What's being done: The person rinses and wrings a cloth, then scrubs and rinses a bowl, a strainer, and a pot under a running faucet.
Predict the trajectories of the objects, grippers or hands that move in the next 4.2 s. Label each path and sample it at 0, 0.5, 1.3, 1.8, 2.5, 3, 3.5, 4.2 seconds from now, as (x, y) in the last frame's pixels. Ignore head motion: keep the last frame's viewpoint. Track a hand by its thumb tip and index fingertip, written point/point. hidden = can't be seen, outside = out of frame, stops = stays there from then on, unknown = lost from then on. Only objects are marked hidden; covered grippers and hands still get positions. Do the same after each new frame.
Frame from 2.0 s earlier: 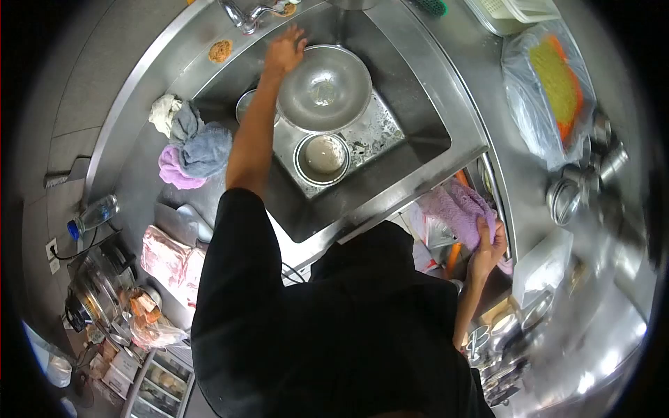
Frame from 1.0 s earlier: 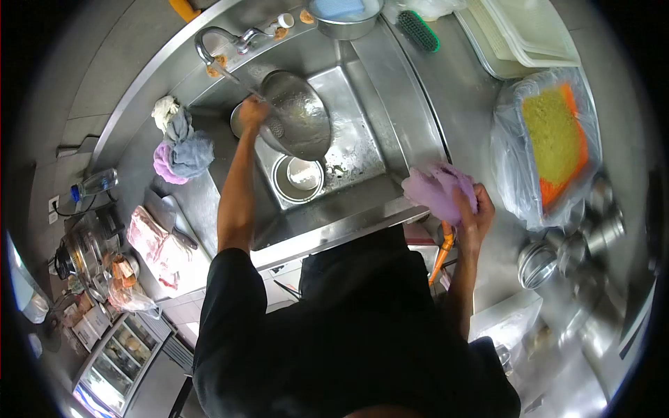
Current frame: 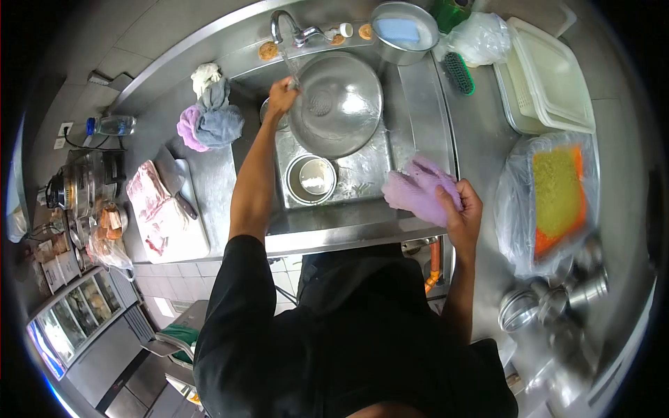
purple cloth: (422, 191) (392, 190) (311, 72) (312, 135) (342, 97) (318, 69) (306, 84) (292, 74)
large steel bowl: (334, 104) (323, 107) (337, 124) stops
left hand: (296, 88)/(295, 88) (284, 90)/(280, 90) (292, 77)/(295, 72) (295, 100)/(290, 97) (320, 98)/(299, 92) (268, 55)/(271, 58) (287, 57)/(303, 60) (257, 47)/(264, 47)
right hand: (440, 187)/(451, 200) (409, 181)/(419, 195) (310, 67)/(305, 53) (284, 90)/(280, 75) (335, 55)/(333, 44) (353, 61)/(359, 60) (277, 62)/(287, 64) (335, 70)/(343, 73)

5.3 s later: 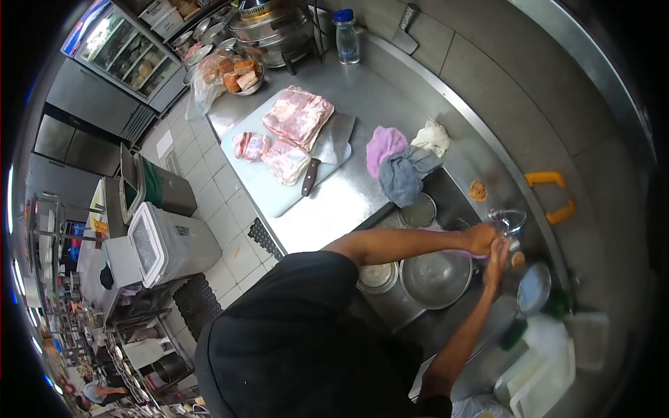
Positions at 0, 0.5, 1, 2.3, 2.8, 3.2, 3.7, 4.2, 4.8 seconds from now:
purple cloth: (473, 253) (480, 251) (474, 252) (480, 238) (477, 255) (474, 237) (475, 253) (480, 251) (479, 226)
left hand: (493, 248)/(495, 241) (480, 208)/(486, 215) (493, 235)/(495, 243) (481, 217)/(485, 227) (481, 249)/(479, 248) (488, 209)/(484, 212) (487, 234)/(484, 237) (489, 231)/(491, 240) (483, 205)/(489, 219)
right hand: (498, 237)/(493, 237) (501, 250)/(499, 246) (490, 238)/(489, 242) (489, 233)/(486, 235) (514, 242)/(510, 254) (475, 269)/(476, 266) (488, 235)/(484, 242) (488, 239)/(484, 245) (495, 223)/(486, 231)

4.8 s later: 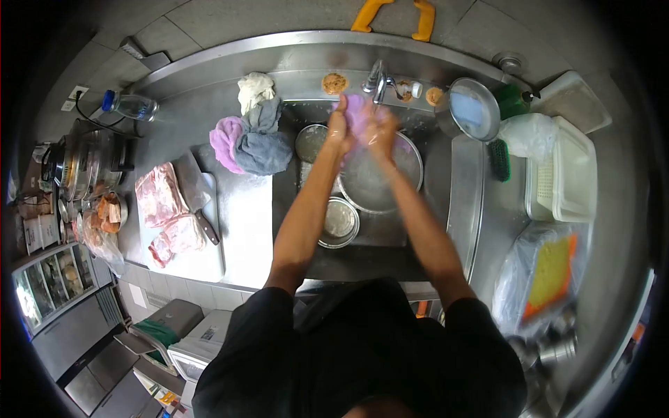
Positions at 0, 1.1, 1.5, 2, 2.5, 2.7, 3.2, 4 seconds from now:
purple cloth: (356, 115) (363, 140) (361, 126) (374, 140) (368, 133) (369, 138) (362, 136) (378, 132)
left hand: (341, 94)/(362, 97) (323, 98)/(333, 101) (360, 100)/(362, 102) (358, 111)/(372, 115) (373, 118)/(380, 119) (369, 123)/(375, 117) (343, 97)/(347, 107) (369, 116)/(364, 100)
right hand: (364, 99)/(366, 113) (410, 133)/(409, 133) (376, 151)/(376, 135) (354, 121)/(364, 127) (368, 124)/(373, 130) (367, 101)/(375, 115) (387, 162)/(391, 158) (377, 126)/(381, 110)

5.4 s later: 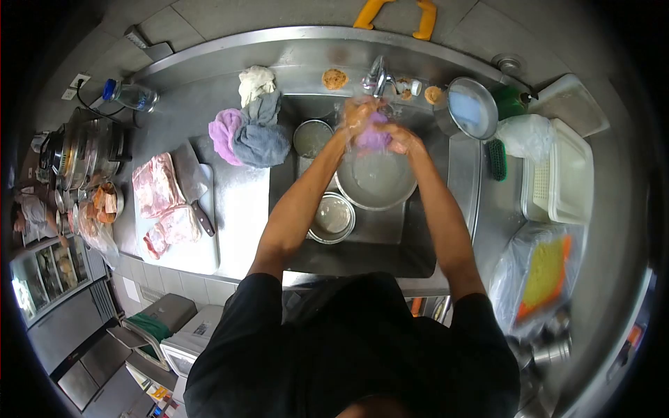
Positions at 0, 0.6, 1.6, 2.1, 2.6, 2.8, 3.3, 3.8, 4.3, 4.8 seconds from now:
purple cloth: (373, 132) (374, 122) (369, 138) (371, 123) (376, 122) (370, 122) (361, 123) (372, 134) (359, 160) (382, 135)
left hand: (376, 98)/(380, 102) (380, 99)/(372, 108) (370, 103)/(371, 102) (350, 91)/(364, 93) (384, 110)/(384, 112) (385, 119)/(378, 109) (343, 88)/(351, 86) (368, 119)/(382, 117) (402, 141)/(387, 131) (364, 121)/(357, 113)
right hand: (374, 116)/(362, 111) (355, 130)/(365, 122) (382, 106)/(381, 105) (407, 111)/(391, 100) (372, 103)/(373, 105) (383, 84)/(391, 84) (384, 153)/(384, 146) (364, 112)/(372, 108) (388, 146)/(379, 123) (386, 116)/(398, 114)

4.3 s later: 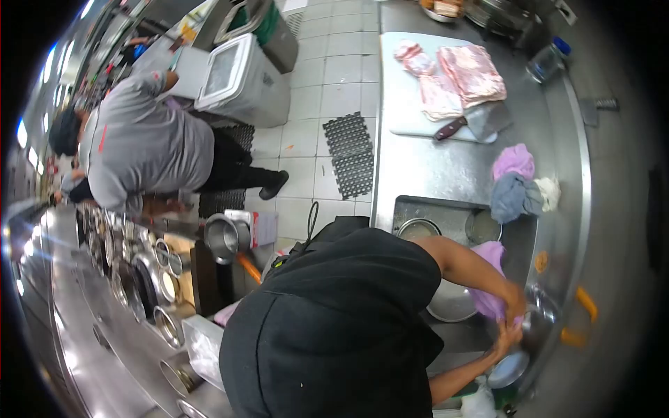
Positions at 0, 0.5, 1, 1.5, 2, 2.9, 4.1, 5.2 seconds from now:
purple cloth: (489, 287) (507, 307) (506, 301) (517, 321) (502, 326) (513, 310) (447, 268) hidden
left hand: (502, 323)/(507, 309) (523, 297)/(527, 291) (512, 339)/(513, 331) (500, 310)/(519, 305) (502, 337)/(519, 339) (535, 317)/(527, 314) (457, 272)/(463, 260) (279, 169)/(281, 170)
right hand: (503, 315)/(517, 306) (521, 312)/(517, 318) (530, 311)/(524, 305) (525, 332)/(529, 329) (482, 293)/(501, 293) (527, 320)/(523, 295) (423, 280)/(450, 272) (465, 230)/(471, 224)

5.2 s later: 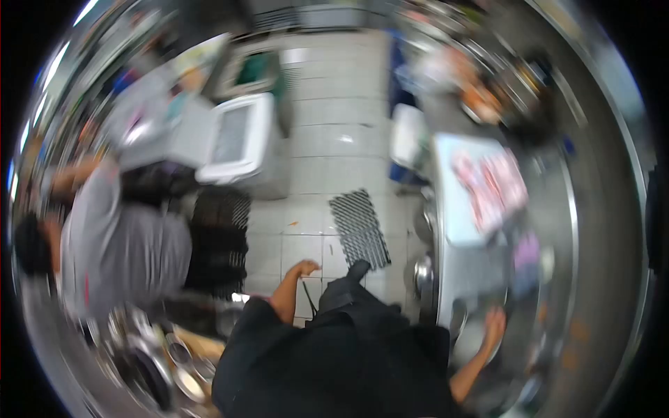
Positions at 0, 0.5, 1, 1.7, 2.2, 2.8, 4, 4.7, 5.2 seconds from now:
grey-blue cloth: (525, 280) (531, 274) (534, 299) (520, 335) (530, 345) (529, 346) (533, 339) (531, 337) (531, 347)
left hand: (320, 267)/(318, 265) (330, 269)/(330, 268) (522, 301)/(521, 289) (526, 346)/(525, 340) (548, 341)/(547, 337) (534, 334)/(530, 337) (549, 328)/(545, 333) (534, 338)/(531, 334) (544, 353)/(542, 346)
right hand: (498, 311)/(500, 304) (527, 279)/(532, 282) (533, 320)/(531, 317) (524, 354)/(539, 351) (530, 356)/(531, 354) (546, 347)/(544, 348) (539, 350)/(539, 349) (547, 342)/(542, 343) (549, 346)/(545, 342)

